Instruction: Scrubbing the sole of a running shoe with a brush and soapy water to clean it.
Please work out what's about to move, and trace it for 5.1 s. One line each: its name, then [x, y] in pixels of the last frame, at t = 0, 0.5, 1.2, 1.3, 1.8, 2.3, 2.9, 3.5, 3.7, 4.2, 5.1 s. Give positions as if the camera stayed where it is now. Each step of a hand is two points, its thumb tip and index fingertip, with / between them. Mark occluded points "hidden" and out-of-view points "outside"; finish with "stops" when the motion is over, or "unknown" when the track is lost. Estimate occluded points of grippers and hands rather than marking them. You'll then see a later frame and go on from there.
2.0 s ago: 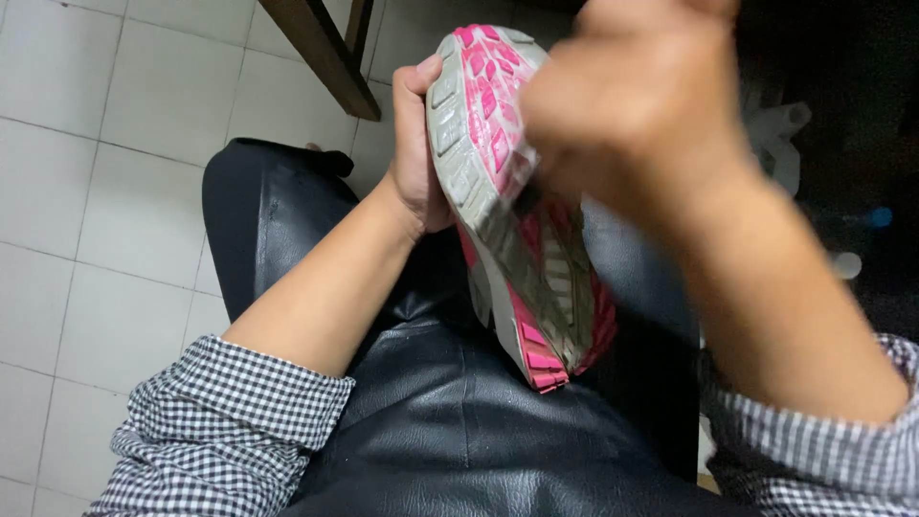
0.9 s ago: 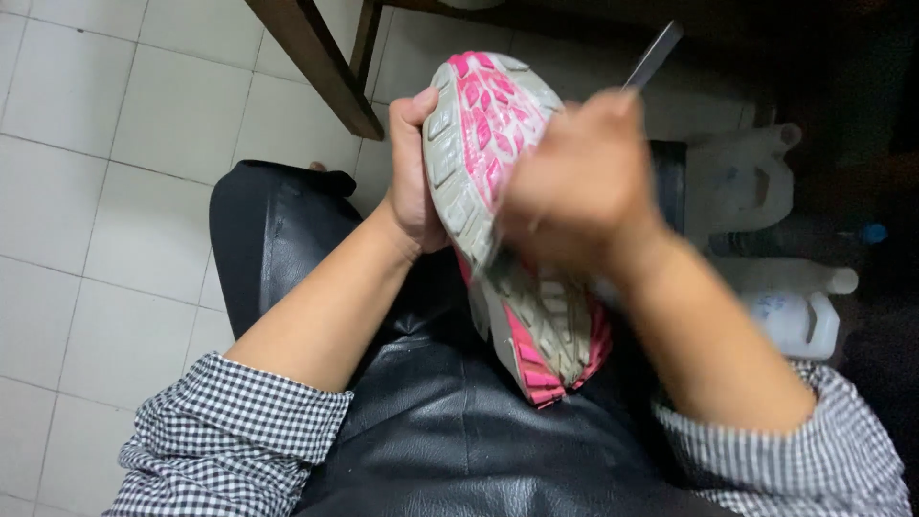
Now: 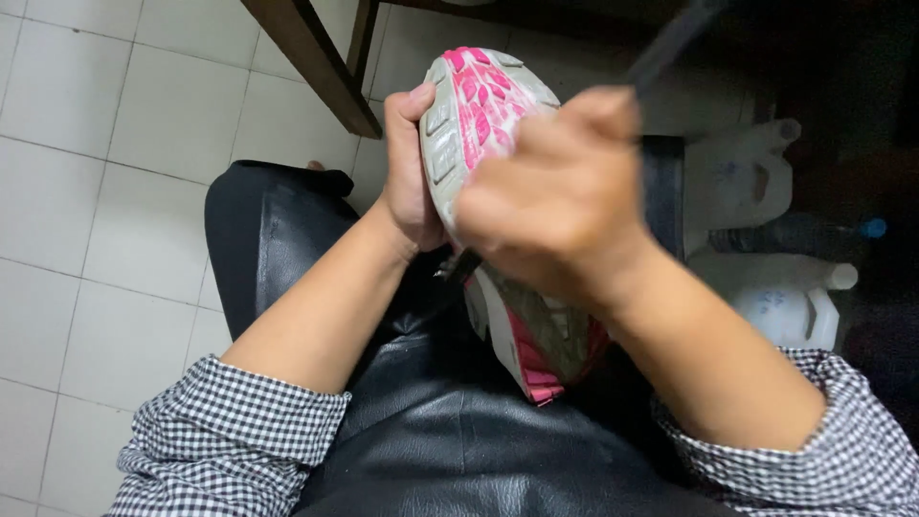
pink and grey running shoe: [503, 215] [506, 222] [474, 223] [493, 226] [465, 241] [473, 235] [469, 241] [472, 231] [469, 227] [480, 234] [484, 235]
thin black cleaning brush: [462, 263] [617, 118] [571, 171] [563, 203] [571, 193] [580, 144] [578, 147] [543, 174] [560, 183] [589, 141] [579, 135]
left hand: [419, 89]/[510, 97] [416, 111]/[479, 107] [351, 182]/[425, 73] [372, 173]/[452, 72] [354, 217]/[412, 104] [355, 176]/[415, 95] [348, 186]/[406, 98] [337, 158]/[404, 101] [341, 158]/[404, 102] [359, 196]/[417, 98] [370, 199]/[432, 95]
right hand: [516, 159]/[525, 179] [634, 77]/[659, 113] [610, 84]/[638, 137] [602, 118]/[627, 173] [614, 125]/[636, 177] [613, 101]/[632, 150] [611, 106]/[633, 160] [571, 123]/[596, 168] [591, 116]/[616, 172] [617, 86]/[639, 127] [610, 74]/[637, 120]

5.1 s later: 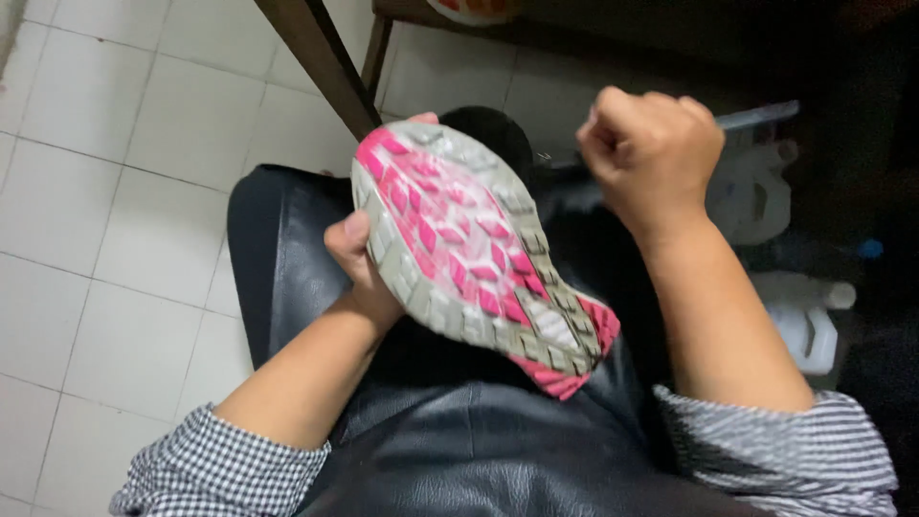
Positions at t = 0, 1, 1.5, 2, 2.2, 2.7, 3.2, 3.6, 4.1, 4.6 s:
pink and grey running shoe: [474, 256] [475, 253] [472, 251] [473, 246] [485, 226] [611, 144] outside outside outside [548, 235]
thin black cleaning brush: [567, 162] [576, 125] [507, 179] [577, 175] [580, 157] [743, 133] outside outside hidden [738, 189]
left hand: [369, 221]/[430, 126] [368, 217]/[433, 117] [369, 212]/[439, 119] [372, 208]/[431, 115] [372, 160]/[453, 110] [508, 68]/outside outside outside outside [454, 250]/[507, 151]
right hand: [596, 108]/[620, 151] [593, 66]/[616, 95] [539, 94]/[579, 138] [604, 131]/[630, 179] [598, 118]/[629, 163] [807, 171]/[773, 123] outside outside unknown

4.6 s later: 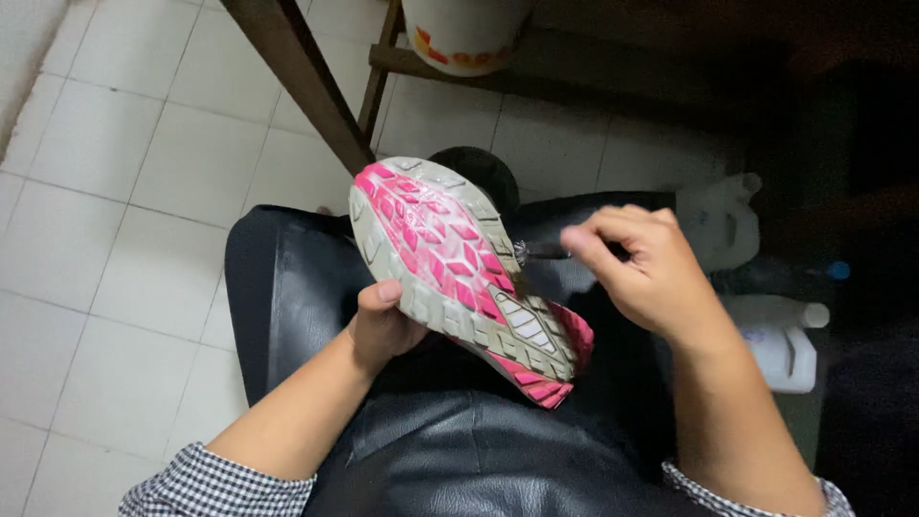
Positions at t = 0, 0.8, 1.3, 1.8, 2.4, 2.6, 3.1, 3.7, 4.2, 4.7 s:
pink and grey running shoe: [459, 276] [440, 275] [460, 262] [467, 270] [464, 280] [461, 276] [467, 267] [467, 277] [490, 284] [437, 303]
thin black cleaning brush: [553, 251] [498, 273] [555, 192] [547, 211] [555, 235] [513, 262] [559, 207] [560, 208] [601, 216] [489, 290]
left hand: [395, 285]/[438, 220] [378, 304]/[432, 230] [386, 272]/[435, 191] [388, 281]/[437, 204] [387, 290]/[435, 211] [390, 286]/[435, 209] [398, 275]/[438, 211] [392, 289]/[442, 214] [424, 307]/[474, 243] [396, 343]/[435, 284]
right hand: [562, 237]/[576, 260] [548, 209]/[575, 259] [581, 171]/[602, 219] [570, 185]/[593, 228] [563, 197]/[594, 232] [542, 203]/[569, 243] [583, 179]/[617, 224] [583, 184]/[611, 229] [613, 170]/[645, 216] [516, 234]/[545, 279]

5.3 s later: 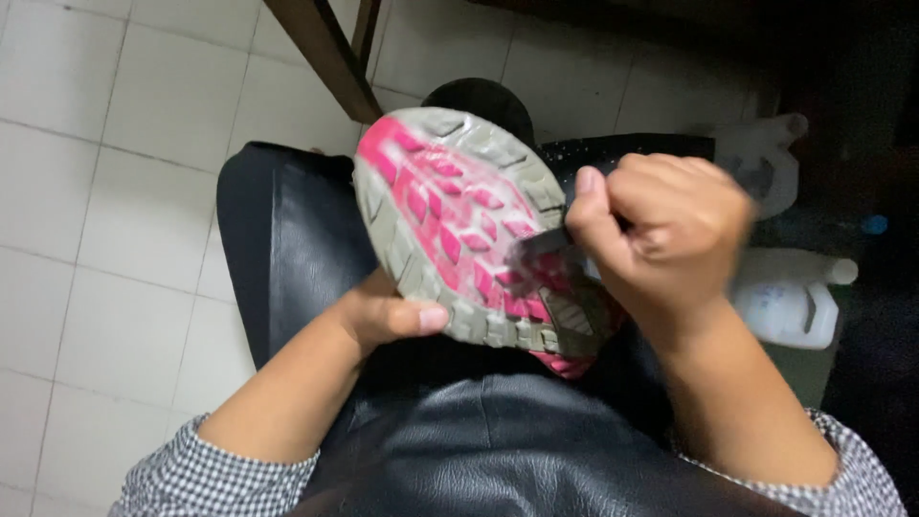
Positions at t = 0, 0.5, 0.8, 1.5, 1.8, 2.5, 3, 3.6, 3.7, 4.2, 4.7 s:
pink and grey running shoe: [474, 241] [474, 257] [484, 250] [477, 219] [479, 206] [487, 202] [501, 213] [719, 24] outside outside outside
thin black cleaning brush: [549, 243] [615, 156] [611, 159] [493, 281] [481, 289] [469, 257] [525, 245] outside outside outside hidden
left hand: [437, 314]/[476, 233] [431, 320]/[470, 236] [433, 305]/[469, 224] [427, 256]/[492, 197] [440, 226]/[500, 189] [444, 196]/[489, 187] [441, 186]/[499, 143] outside outside unknown
right hand: [610, 157]/[650, 239] [647, 120]/[676, 191] [654, 114]/[678, 176] [552, 145]/[588, 196] [501, 172]/[544, 208] [503, 153]/[530, 197] [540, 132]/[582, 186] outside outside outside unknown

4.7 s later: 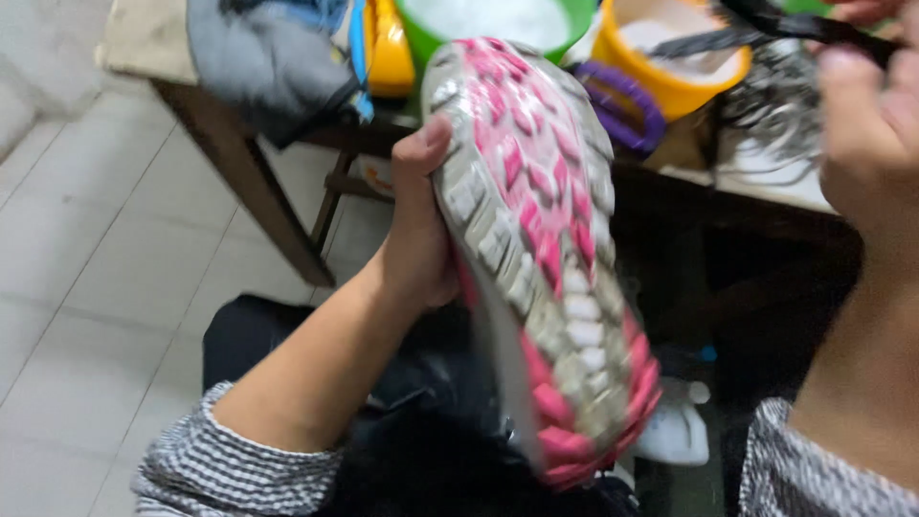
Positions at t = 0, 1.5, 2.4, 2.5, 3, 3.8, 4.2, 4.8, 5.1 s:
pink and grey running shoe: [538, 251] [411, 391] [406, 386] stops
thin black cleaning brush: [818, 29] [434, 366] [383, 438] [423, 361] [405, 396] [415, 435] [408, 437] [405, 375] [412, 433]
left hand: [432, 133]/[529, 120] [391, 283]/[437, 307] [385, 280]/[432, 301] [386, 283]/[433, 301] [386, 293]/[440, 311] [377, 298]/[434, 311] [374, 289]/[426, 307] [375, 286]/[430, 298] [365, 289]/[422, 297]
right hand: [828, 54]/[805, 23] [433, 336]/[465, 364] [404, 351]/[432, 377] [421, 329]/[449, 354] [427, 326]/[451, 359] [432, 369]/[457, 400] [428, 383]/[458, 415] [420, 348]/[451, 372] [418, 382]/[450, 402]

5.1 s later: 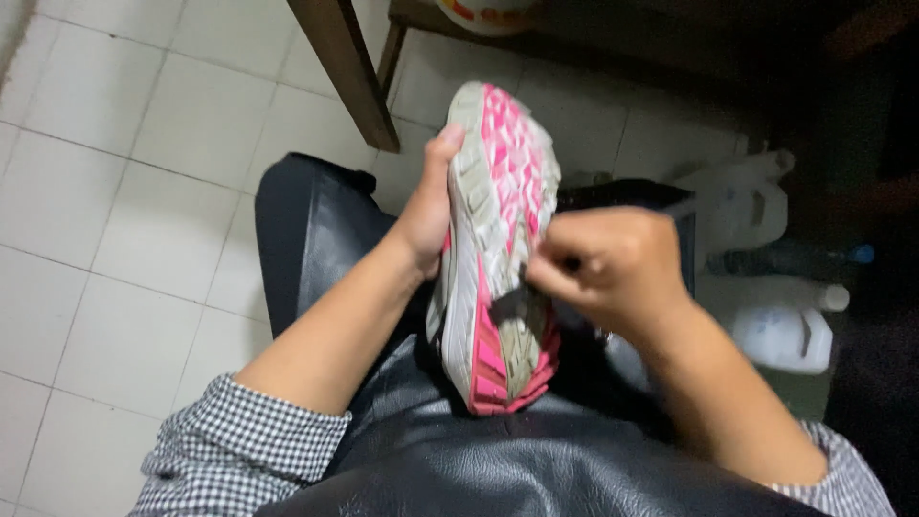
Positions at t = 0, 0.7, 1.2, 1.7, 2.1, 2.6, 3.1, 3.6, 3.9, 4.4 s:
thin black cleaning brush: [514, 302] [495, 290] [504, 285] [520, 223] [500, 294] [544, 217] [541, 241] [497, 314] [486, 333] [501, 296]
right hand: [525, 243]/[566, 270] [510, 243]/[546, 263] [518, 230]/[557, 255] [540, 193]/[574, 227] [527, 217]/[569, 246] [546, 179]/[583, 205] [561, 191]/[581, 211] [535, 212]/[568, 240] [505, 238]/[544, 268] [522, 215]/[566, 244]

